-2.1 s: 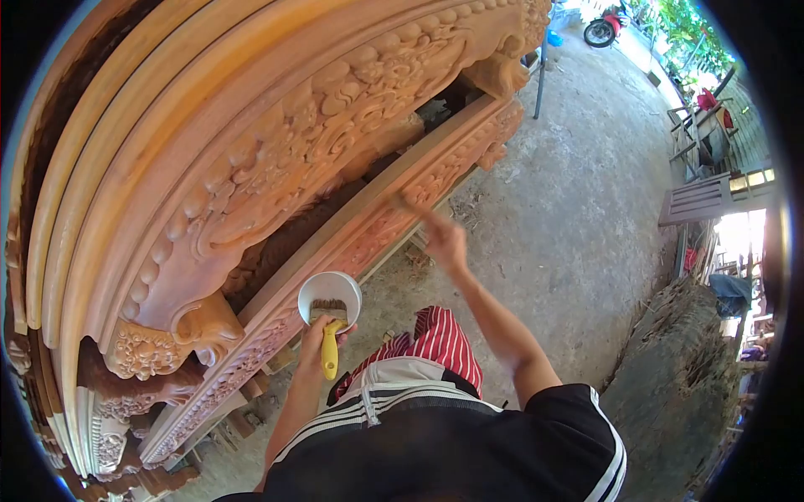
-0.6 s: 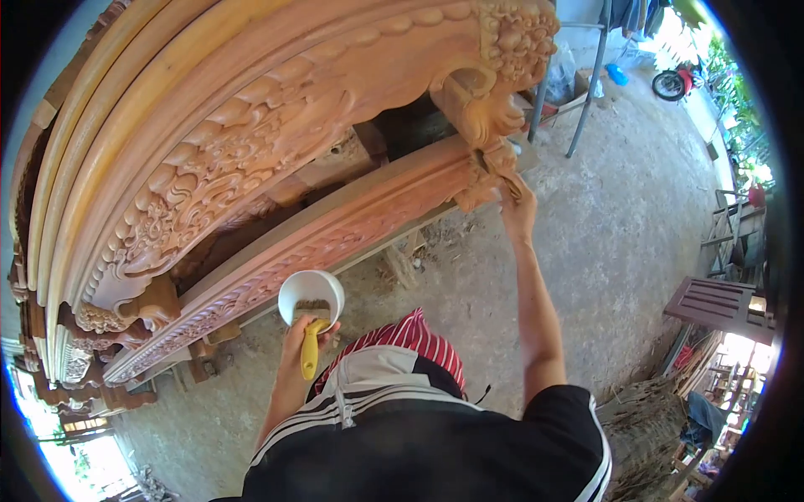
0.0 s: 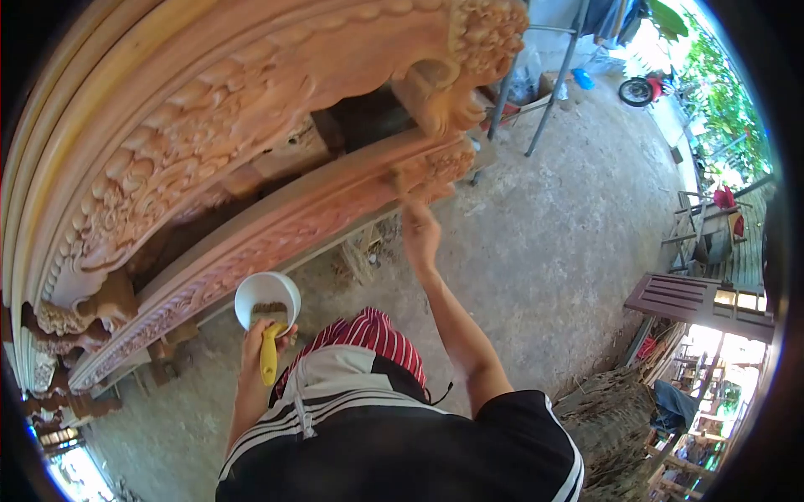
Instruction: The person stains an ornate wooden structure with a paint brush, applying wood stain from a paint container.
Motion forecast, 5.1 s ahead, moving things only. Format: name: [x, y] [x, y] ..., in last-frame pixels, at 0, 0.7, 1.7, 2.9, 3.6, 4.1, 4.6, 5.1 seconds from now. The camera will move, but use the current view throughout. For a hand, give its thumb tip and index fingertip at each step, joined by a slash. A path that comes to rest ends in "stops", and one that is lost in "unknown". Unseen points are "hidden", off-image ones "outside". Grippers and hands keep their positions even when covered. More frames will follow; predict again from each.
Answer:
white plastic paint container: [268, 301] [263, 322] [233, 353] [248, 344] [215, 390] [191, 428] [182, 437] [157, 405]
yellow-handled brush: [269, 341] [272, 360] [243, 388] [259, 378] [234, 418] [212, 449] [200, 460] [169, 429]
wooden-handled paint brush: [402, 191] [319, 252] [322, 258] [382, 214] [248, 276] [275, 280] [168, 330] [187, 331]
left hand: [266, 319]/[276, 318] [268, 340]/[279, 337] [237, 368]/[247, 365] [252, 361]/[262, 355] [222, 404]/[230, 396] [198, 438]/[206, 431] [188, 449]/[195, 444] [161, 415]/[167, 412]
right hand: [408, 214]/[407, 203] [347, 264]/[340, 255] [336, 254]/[334, 255] [390, 232]/[386, 221] [260, 293]/[251, 284] [277, 291]/[275, 283] [182, 343]/[176, 334] [197, 345]/[196, 334]

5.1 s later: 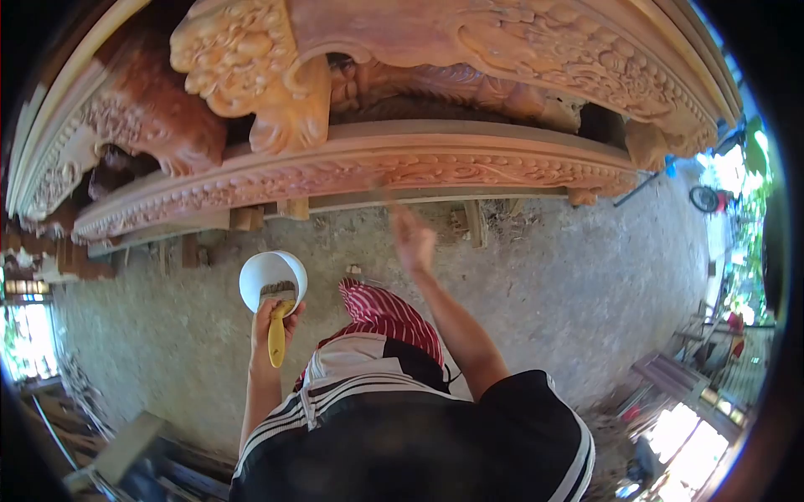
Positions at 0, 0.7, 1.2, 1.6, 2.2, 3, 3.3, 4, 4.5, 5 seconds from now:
white plastic paint container: [273, 280] [258, 224] [250, 219] [236, 218] [189, 226] [156, 241] stops
yellow-handled brush: [276, 321] [242, 264] [235, 258] [222, 252] [180, 257] [149, 268] [147, 268] [145, 267] [146, 272] [152, 271]
wooden-handled paint brush: [388, 200] [404, 204] [502, 192] [393, 181] [230, 207] [272, 191] [201, 214] [295, 216] [284, 209] [257, 193]
left hand: [273, 297]/[285, 295] [250, 240]/[261, 244] [244, 235]/[255, 238] [228, 232]/[241, 235] [182, 239]/[195, 241] [152, 253]/[163, 255] [151, 253]/[161, 255] [151, 250]/[159, 253] [148, 255]/[157, 257] [152, 253]/[164, 254]
right hand: [398, 221]/[401, 208] [429, 213]/[424, 212] [510, 201]/[503, 199] [395, 205]/[404, 200] [246, 227]/[244, 212] [258, 210]/[268, 204] [213, 229]/[220, 217] [302, 229]/[303, 224] [293, 223]/[296, 219] [262, 214]/[271, 205]

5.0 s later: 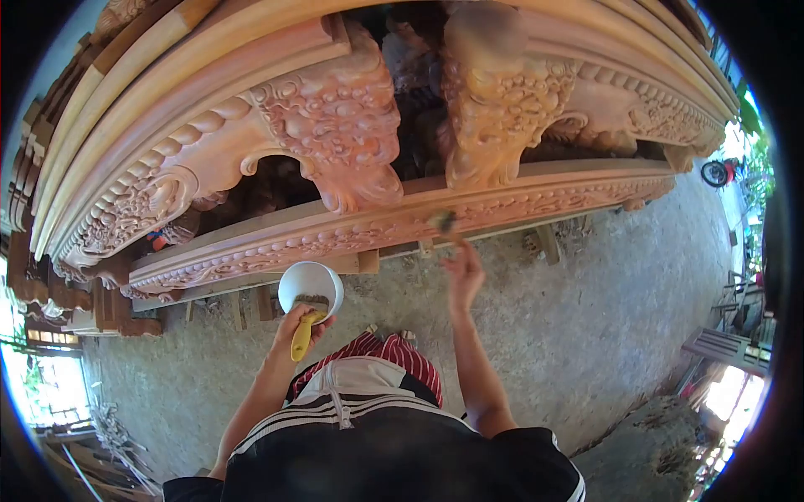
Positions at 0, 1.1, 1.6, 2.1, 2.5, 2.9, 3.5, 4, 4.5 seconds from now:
white plastic paint container: [310, 290] [319, 286] [321, 283] [310, 286] [311, 281] [307, 284] [310, 292] [300, 303] [226, 291]
yellow-handled brush: [305, 326] [318, 320] [319, 318] [311, 320] [311, 315] [306, 319] [309, 326] [301, 337] [227, 319]
wooden-handled paint brush: [447, 230] [306, 190] [256, 111] [283, 81] [380, 63] [399, 34] [368, 96] [230, 154] [300, 166]
left hand: [306, 305]/[319, 305] [316, 302]/[304, 286] [317, 302]/[308, 285] [309, 303]/[298, 288] [308, 301]/[299, 284] [307, 303]/[300, 285] [306, 306]/[316, 305] [298, 322]/[296, 306] [223, 305]/[232, 299]
right hand: [462, 250]/[461, 241] [335, 226]/[324, 197] [276, 138]/[266, 97] [333, 84]/[332, 68] [448, 54]/[440, 46] [431, 45]/[419, 25] [396, 159]/[389, 138] [271, 230]/[248, 208] [323, 222]/[330, 204]

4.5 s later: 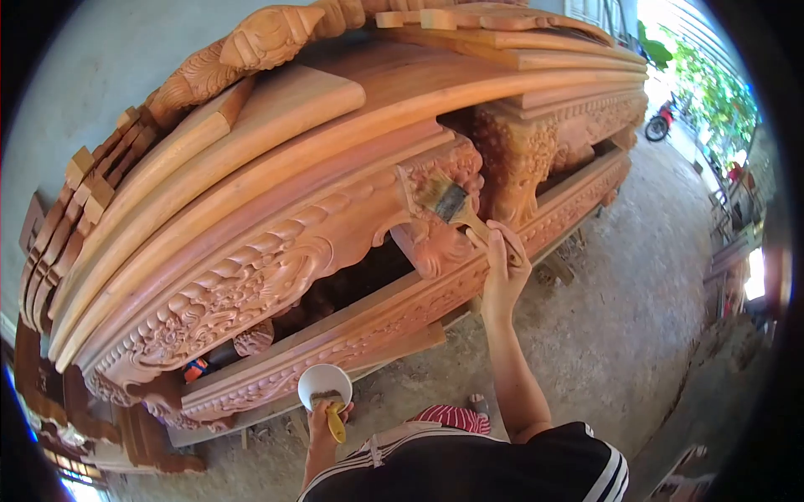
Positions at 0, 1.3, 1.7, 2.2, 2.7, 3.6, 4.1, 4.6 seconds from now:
white plastic paint container: [325, 387] [346, 396] [354, 402] [347, 404] [358, 399] [344, 417] [269, 433] [267, 427]
yellow-handled brush: [333, 414] [350, 428] [359, 434] [355, 436] [362, 433] [353, 449] [277, 460] [269, 454]
wooden-handled paint brush: [460, 211] [489, 254] [500, 274] [499, 277] [454, 317] [393, 362] [319, 368] [296, 381]
left hand: [328, 401]/[332, 394] [347, 411]/[356, 409] [356, 417]/[364, 414] [350, 420]/[359, 417] [360, 415]/[368, 413] [347, 432]/[353, 427] [273, 445]/[280, 442] [263, 438]/[274, 437]
right hand: [490, 240]/[486, 230] [507, 265]/[499, 263] [503, 282]/[507, 278] [502, 290]/[504, 282] [465, 322]/[463, 316] [424, 353]/[419, 355] [334, 379]/[331, 369] [313, 394]/[308, 381]

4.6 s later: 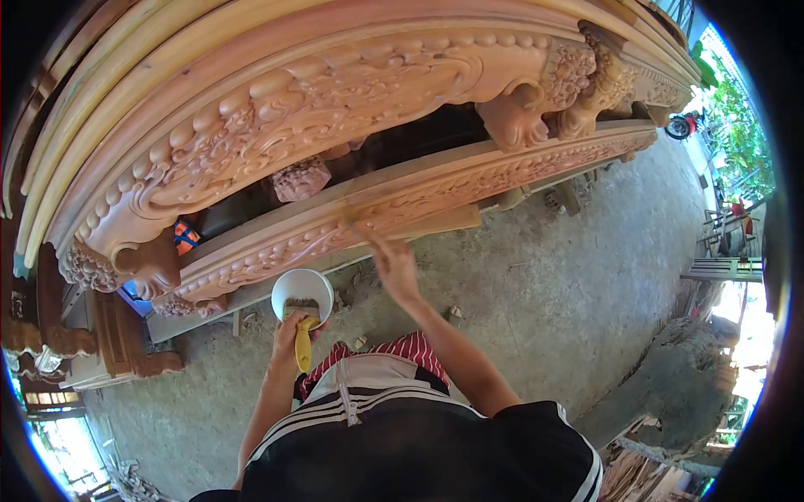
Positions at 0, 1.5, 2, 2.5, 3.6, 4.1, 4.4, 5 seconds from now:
white plastic paint container: [303, 296] [325, 286] [337, 272] [351, 278] [357, 262] [366, 261] [369, 259] [360, 260]
yellow-handled brush: [303, 333] [321, 323] [334, 309] [345, 315] [356, 299] [364, 296] [367, 295] [361, 298]
wooden-handled paint brush: [362, 231] [473, 195] [444, 197] [377, 258] [591, 60] [598, 60] [599, 55] [600, 52]
left hand: [299, 311]/[309, 309] [323, 303]/[331, 300] [336, 289]/[340, 283] [345, 295]/[327, 270] [354, 278]/[354, 266] [362, 275]/[368, 270] [366, 274]/[371, 268] [358, 277]/[365, 271]
right hand: [380, 248]/[378, 231] [480, 210]/[480, 205] [462, 210]/[461, 201] [399, 267]/[392, 250] [614, 79]/[609, 68] [623, 87]/[620, 76] [610, 72]/[608, 58] [602, 66]/[604, 50]

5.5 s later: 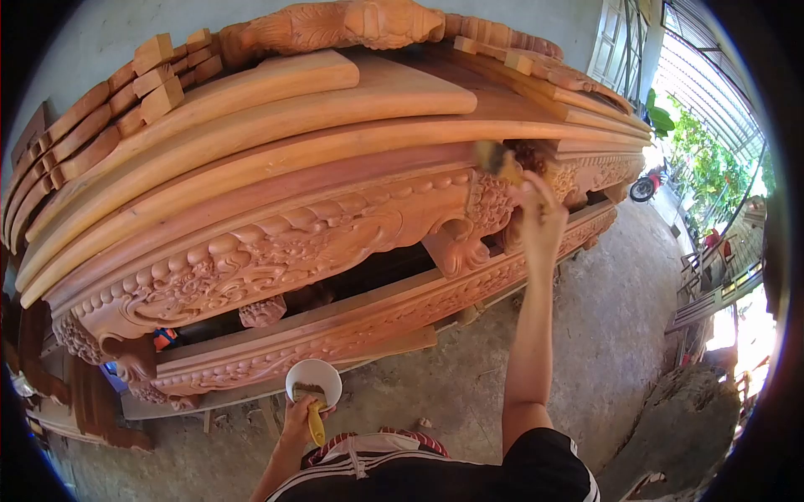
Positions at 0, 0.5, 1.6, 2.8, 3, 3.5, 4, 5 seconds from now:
white plastic paint container: [313, 383] [325, 378] [327, 387] [241, 423] [232, 423] [245, 414] [256, 406] [258, 406]
yellow-handled brush: [314, 413] [324, 410] [329, 417] [250, 450] [242, 450] [251, 442] [260, 435] [266, 433]
wooden-handled paint brush: [504, 167] [495, 159] [581, 151] [211, 231] [386, 210] [278, 258] [310, 289] [376, 276]
left hand: [311, 396]/[318, 392] [321, 393]/[326, 388] [327, 405]/[320, 392] [244, 437]/[241, 426] [234, 435]/[237, 426] [245, 429]/[254, 424] [256, 421]/[261, 415] [260, 421]/[264, 415]
right hand: [528, 187]/[525, 176] [524, 197]/[525, 181] [595, 168]/[597, 162] [245, 272]/[243, 253] [389, 235]/[394, 216] [310, 286]/[312, 271] [337, 325]/[333, 307] [393, 297]/[392, 286]

